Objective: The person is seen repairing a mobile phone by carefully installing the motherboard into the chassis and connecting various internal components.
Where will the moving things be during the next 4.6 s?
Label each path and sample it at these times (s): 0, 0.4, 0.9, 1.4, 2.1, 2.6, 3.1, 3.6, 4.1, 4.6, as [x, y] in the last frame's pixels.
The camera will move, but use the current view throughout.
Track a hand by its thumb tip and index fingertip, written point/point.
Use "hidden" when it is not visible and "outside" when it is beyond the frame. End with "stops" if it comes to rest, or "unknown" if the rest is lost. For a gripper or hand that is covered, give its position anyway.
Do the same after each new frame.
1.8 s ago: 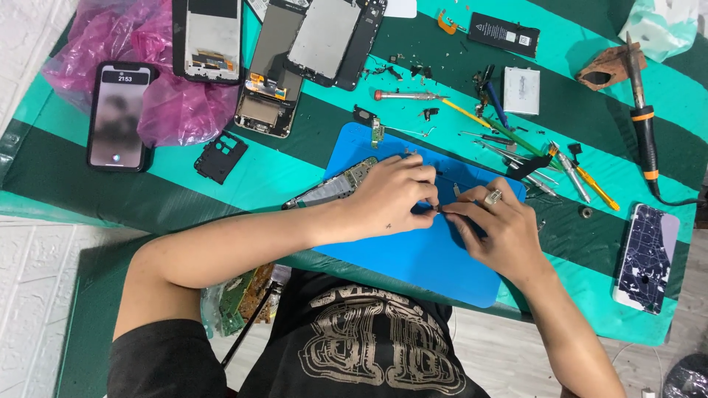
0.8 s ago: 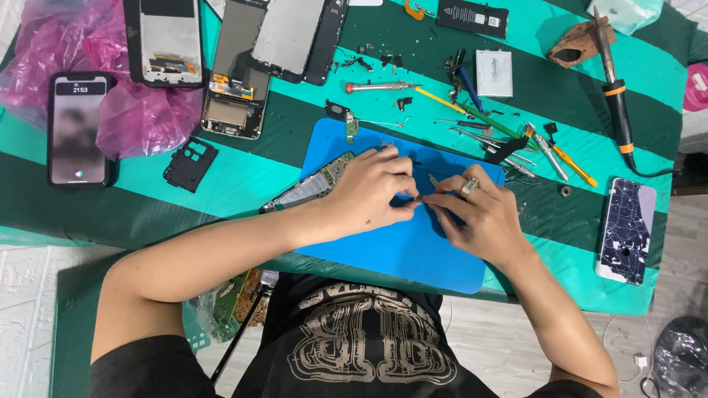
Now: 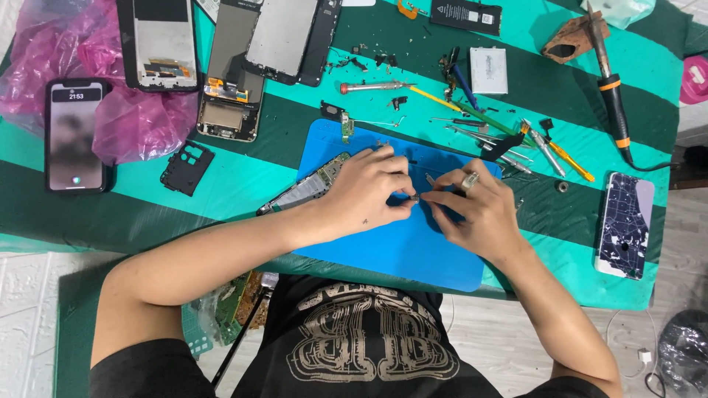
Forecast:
left hand: [409, 195]/[402, 198] [409, 196]/[401, 199] [409, 196]/[402, 199] [405, 195]/[399, 199] [407, 198]/[402, 198] [408, 199]/[404, 200] [408, 196]/[406, 200] [418, 201]/[417, 206] [415, 209]/[418, 211] [402, 156]/[399, 162]

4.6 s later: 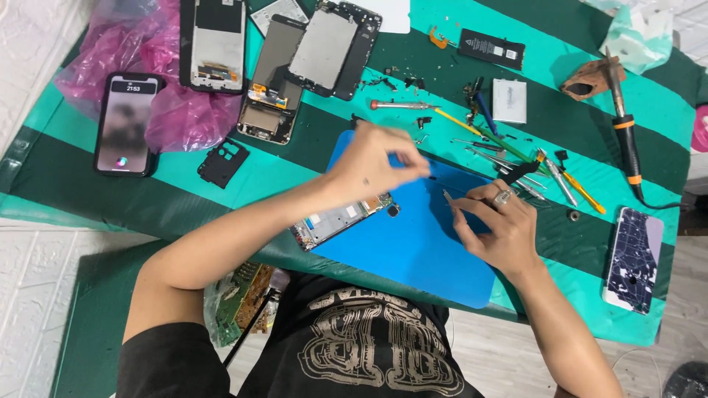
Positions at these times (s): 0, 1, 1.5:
left hand: [426, 169]/[423, 174] [403, 113]/[410, 115] [406, 127]/[415, 118]
right hand: [453, 205]/[453, 209] [454, 202]/[454, 205] [460, 196]/[462, 186]

